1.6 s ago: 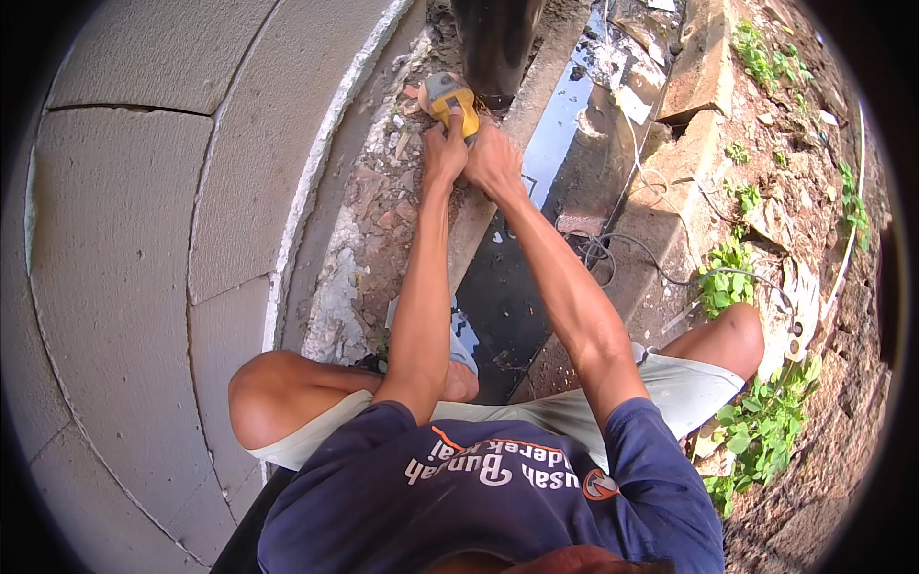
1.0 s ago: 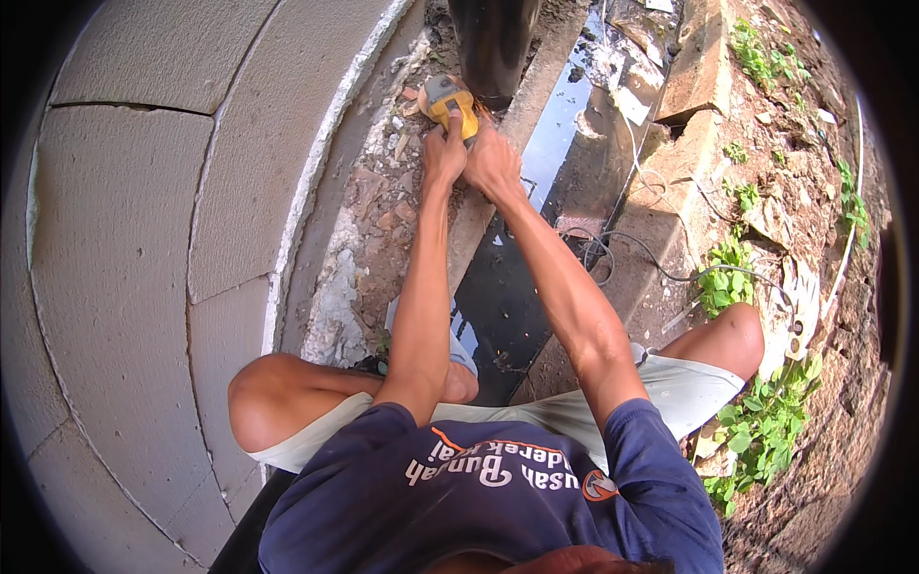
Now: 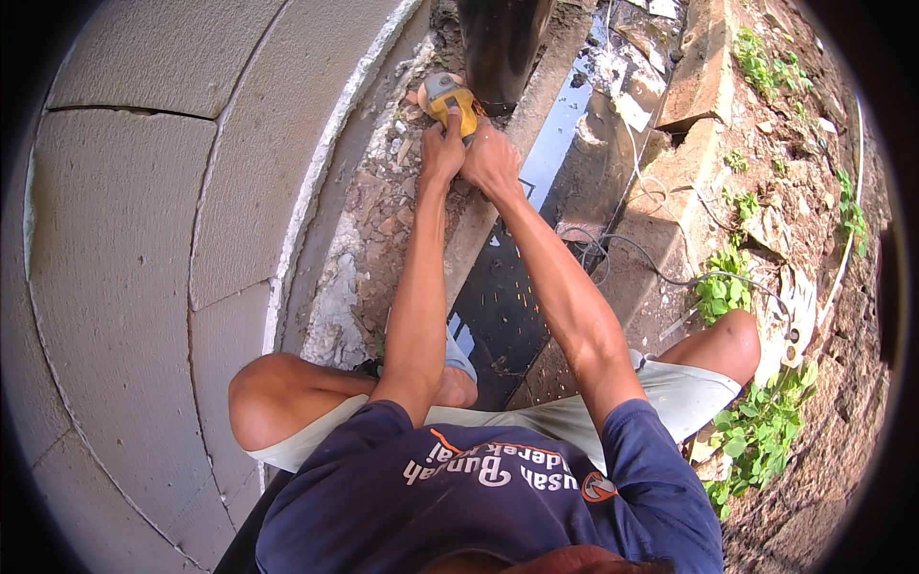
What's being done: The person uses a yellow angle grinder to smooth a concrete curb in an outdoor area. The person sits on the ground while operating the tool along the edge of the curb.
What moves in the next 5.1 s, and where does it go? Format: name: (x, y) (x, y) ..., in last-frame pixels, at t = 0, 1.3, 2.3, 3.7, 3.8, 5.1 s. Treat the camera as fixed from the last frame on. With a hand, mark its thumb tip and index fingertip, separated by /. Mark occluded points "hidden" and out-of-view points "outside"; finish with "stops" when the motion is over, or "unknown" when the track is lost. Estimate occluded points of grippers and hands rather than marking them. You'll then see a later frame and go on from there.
yellow angle grinder: (452, 109) (504, 241) (863, 273) (569, 155) (570, 151) (524, 141)
left hand: (454, 105)/(459, 129) (522, 289)/(525, 297) (635, 269)/(606, 273) (587, 170)/(576, 175) (588, 168)/(574, 172) (536, 141)/(537, 152)
right hand: (463, 143)/(480, 133) (529, 293)/(543, 235) (827, 343)/(853, 272) (580, 193)/(588, 165) (576, 189)/(584, 163) (544, 172)/(552, 154)

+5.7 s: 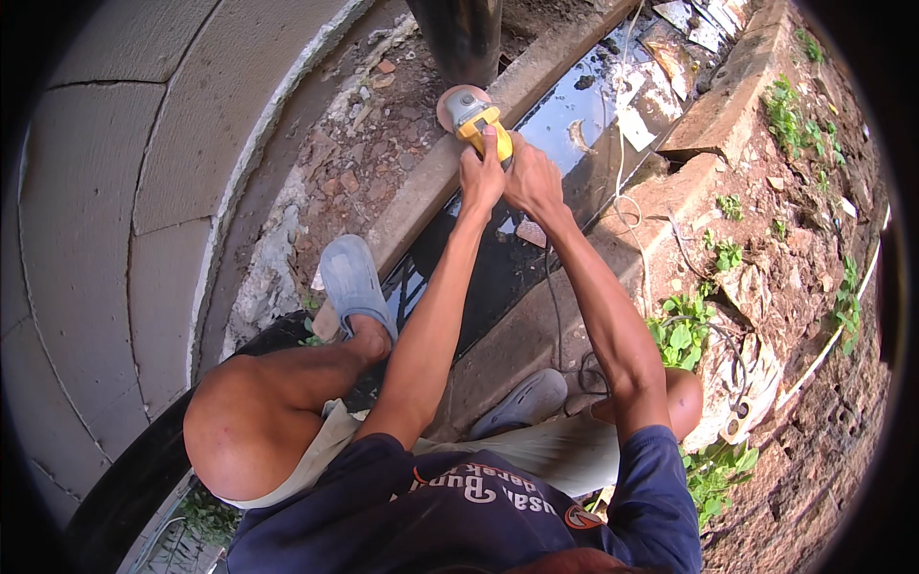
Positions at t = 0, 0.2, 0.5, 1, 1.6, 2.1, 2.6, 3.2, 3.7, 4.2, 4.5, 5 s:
yellow angle grinder: (480, 125) (481, 126) (483, 125) (480, 124) (477, 120) (476, 120) (477, 120) (476, 120) (480, 121) (467, 119) (461, 126) (465, 128)
left hand: (490, 124)/(494, 145) (492, 125)/(493, 144) (494, 124)/(494, 144) (490, 123)/(494, 142) (487, 119)/(492, 139) (484, 118)/(490, 140) (489, 118)/(493, 142) (487, 118)/(492, 140) (490, 117)/(496, 140) (471, 117)/(482, 139) (463, 126)/(479, 140) (464, 129)/(483, 135)

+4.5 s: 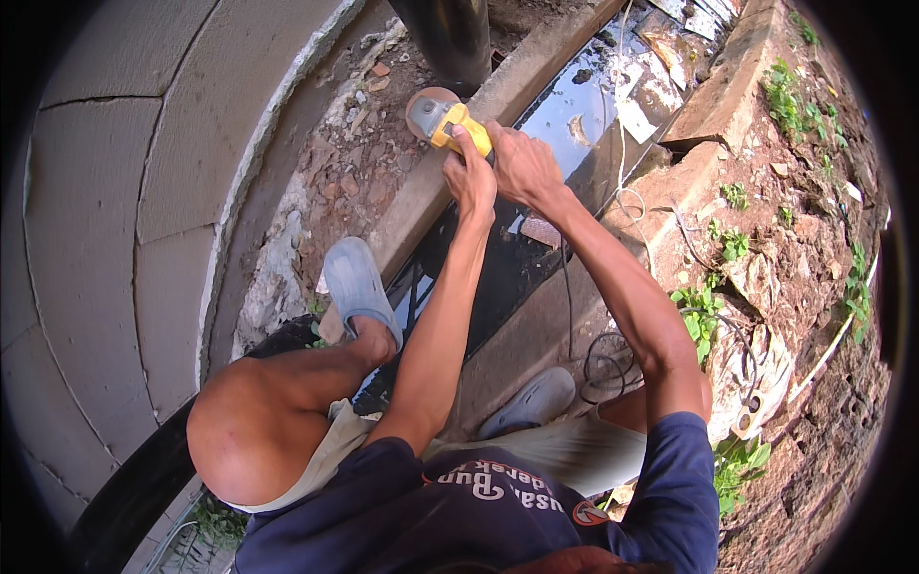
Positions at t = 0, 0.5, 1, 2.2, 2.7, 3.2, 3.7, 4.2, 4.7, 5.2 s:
yellow angle grinder: (452, 125) (456, 126) (475, 127) (470, 119) (472, 120) (473, 118) (465, 117) stops
left hand: (454, 124)/(472, 138) (454, 127)/(476, 133) (481, 128)/(497, 140) (480, 118)/(485, 132) (480, 118)/(486, 134) (482, 117)/(487, 135) (474, 116)/(480, 133) stops
right hand: (483, 156)/(492, 135) (485, 160)/(495, 138) (500, 157)/(514, 141) (490, 148)/(504, 125) stops

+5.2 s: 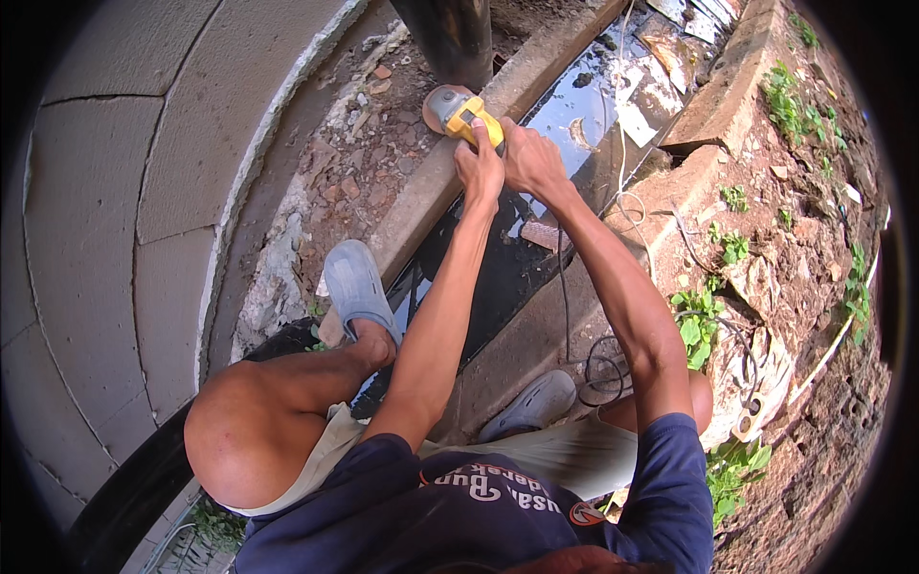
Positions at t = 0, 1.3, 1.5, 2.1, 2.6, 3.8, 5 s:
yellow angle grinder: (468, 119) (467, 118) (466, 119) (456, 116) (453, 115) (436, 111) (428, 101)
left hand: (475, 118)/(482, 137) (475, 117)/(480, 136) (473, 119)/(479, 136) (462, 117)/(472, 133) (459, 116)/(471, 134) (441, 108)/(451, 125) (437, 99)/(448, 123)
right hand: (493, 147)/(506, 135) (491, 147)/(505, 135) (490, 148)/(504, 135) (482, 143)/(495, 133) (474, 145)/(491, 129) (457, 137)/(474, 122) (438, 130)/(465, 117)

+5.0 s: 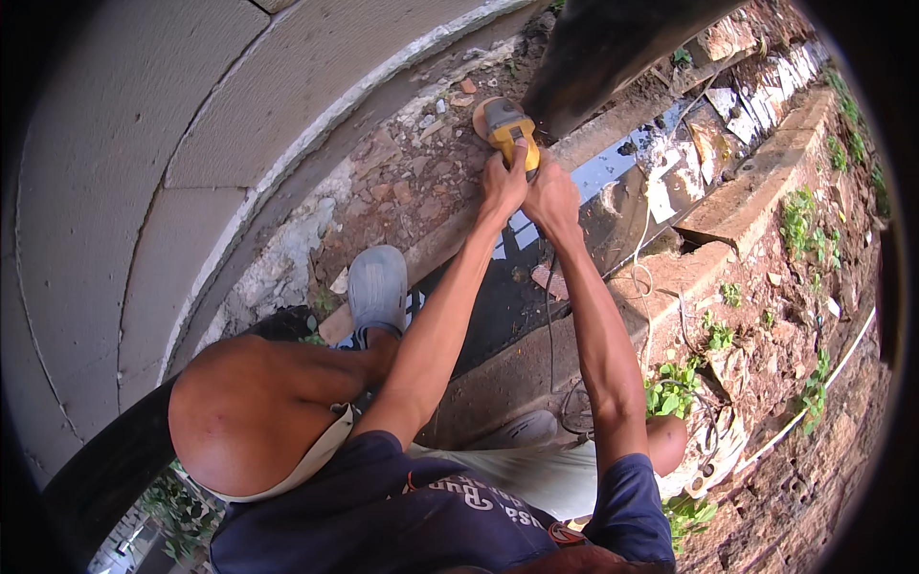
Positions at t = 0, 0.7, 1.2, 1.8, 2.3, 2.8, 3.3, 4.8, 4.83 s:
yellow angle grinder: (510, 135) (508, 134) (512, 134) (506, 134) (541, 179) (556, 177) stops
left hand: (523, 138)/(516, 159) (522, 137)/(513, 158) (523, 137)/(515, 157) (517, 138)/(511, 157) (554, 189)/(546, 202) (569, 186)/(556, 196) stops
right hand: (513, 168)/(537, 162) (516, 166)/(536, 160) (513, 164)/(535, 158) (510, 166)/(532, 159) (548, 212)/(564, 199) (567, 213)/(579, 205) stops

